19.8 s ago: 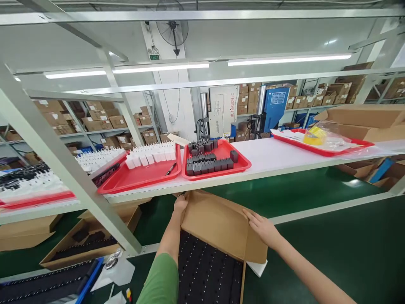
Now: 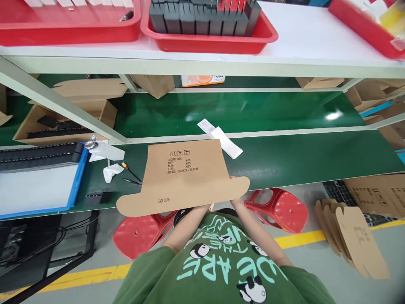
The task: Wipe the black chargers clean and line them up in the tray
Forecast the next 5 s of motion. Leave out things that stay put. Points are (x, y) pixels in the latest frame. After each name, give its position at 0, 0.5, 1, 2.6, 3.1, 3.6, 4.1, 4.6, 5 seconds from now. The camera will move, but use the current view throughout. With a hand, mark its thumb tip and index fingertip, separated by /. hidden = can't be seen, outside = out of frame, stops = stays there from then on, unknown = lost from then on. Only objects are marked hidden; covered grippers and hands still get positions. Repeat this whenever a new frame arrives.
flat cardboard box with lid: (185, 176) (185, 174) (189, 174) (196, 170) (191, 173) (187, 173) (181, 177) (179, 162) (167, 161)

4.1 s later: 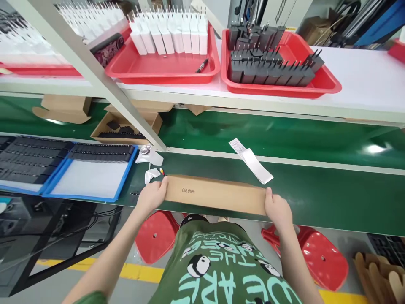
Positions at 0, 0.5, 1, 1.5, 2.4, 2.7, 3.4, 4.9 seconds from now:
flat cardboard box with lid: (215, 194) (214, 180) (206, 178) (233, 216) outside outside outside outside
left hand: (167, 181)/(163, 184) (172, 169)/(166, 164) (182, 177)/(180, 156) unknown
right hand: (262, 191)/(265, 195) (257, 179)/(260, 178) (242, 184)/(248, 167) (261, 232)/(263, 213) unknown

